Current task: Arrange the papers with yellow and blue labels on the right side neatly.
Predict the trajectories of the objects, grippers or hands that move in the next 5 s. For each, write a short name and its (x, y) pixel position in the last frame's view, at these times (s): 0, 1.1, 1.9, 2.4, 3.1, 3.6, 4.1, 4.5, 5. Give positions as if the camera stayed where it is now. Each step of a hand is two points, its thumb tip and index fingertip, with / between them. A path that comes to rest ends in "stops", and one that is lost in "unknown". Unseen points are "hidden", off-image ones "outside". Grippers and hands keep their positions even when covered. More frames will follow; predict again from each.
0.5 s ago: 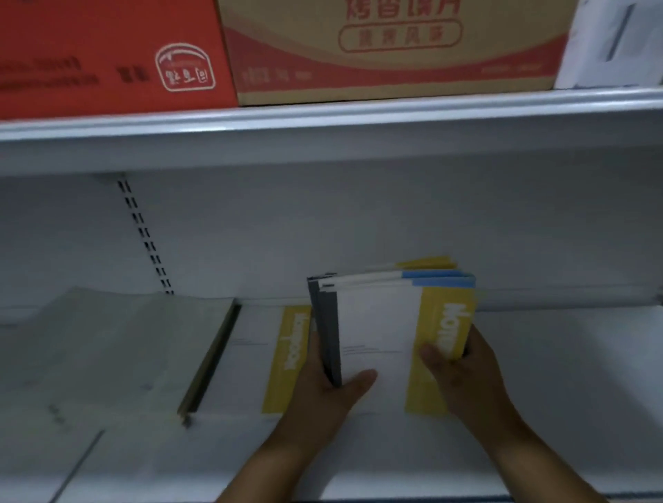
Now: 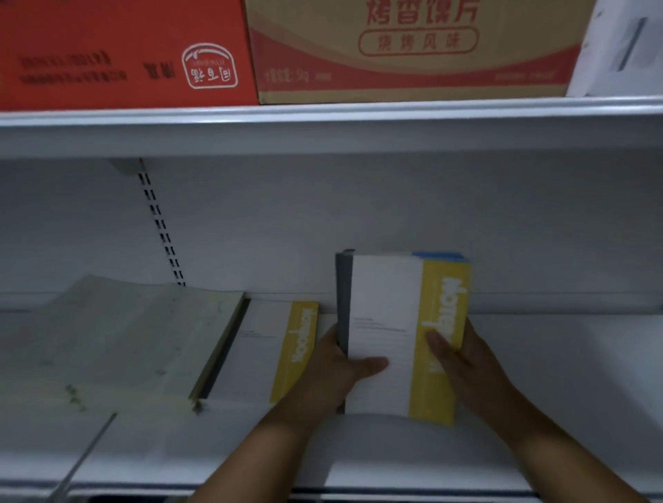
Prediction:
stack of notebooks with yellow and blue labels: (402, 334) (370, 356) (369, 360) (373, 391) (364, 357) (365, 357) (381, 357) (368, 356) (362, 355)
white notebook with yellow label: (404, 338) (366, 350) (268, 350) (279, 366) hidden hidden hidden hidden hidden
white notebook with blue label: hidden hidden (364, 348) (331, 325) (246, 333) (255, 320) (255, 320) hidden hidden
white notebook with blue label: hidden hidden hidden (376, 392) (376, 392) (363, 353) (320, 353) (276, 346) (269, 347)
left hand: (390, 363)/(376, 325) (379, 402)/(374, 332) (297, 370)/(292, 339) (266, 321)/(266, 300) (315, 417)/(308, 338) (346, 411)/(335, 343) (315, 383)/(285, 350) (344, 405)/(334, 338) (315, 409)/(313, 337)
right hand: (424, 326)/(421, 315) (383, 335)/(386, 339) (391, 339)/(398, 330) (370, 317)/(379, 315) (386, 353)/(391, 336) (390, 348)/(399, 323) (389, 351)/(393, 325) stops

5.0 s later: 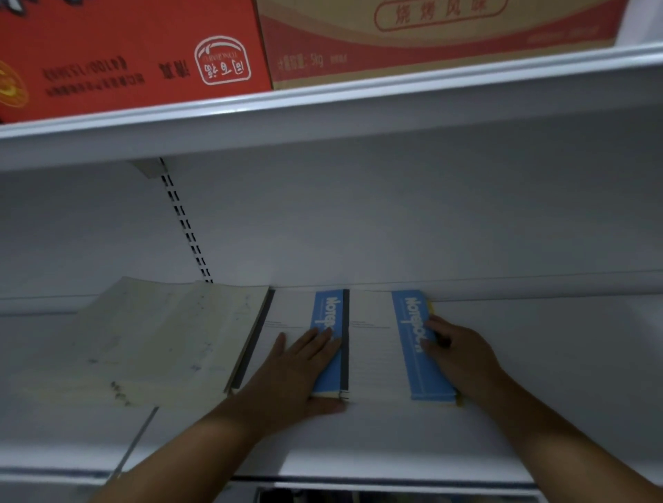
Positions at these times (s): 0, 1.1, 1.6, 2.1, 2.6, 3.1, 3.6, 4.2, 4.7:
stack of notebooks with yellow and blue labels: (392, 345) (395, 343) (389, 342) (376, 347) stops
left hand: (348, 401)/(341, 329) (354, 401)/(335, 316) (323, 403)/(307, 326) (96, 446)/(118, 431) (73, 474)/(106, 448) (124, 386)/(124, 403) (114, 392)/(131, 395) (139, 393)/(115, 421) (110, 405)/(104, 423)
right hand: (421, 340)/(425, 317) (429, 352)/(416, 342) (422, 358)/(418, 331) unknown

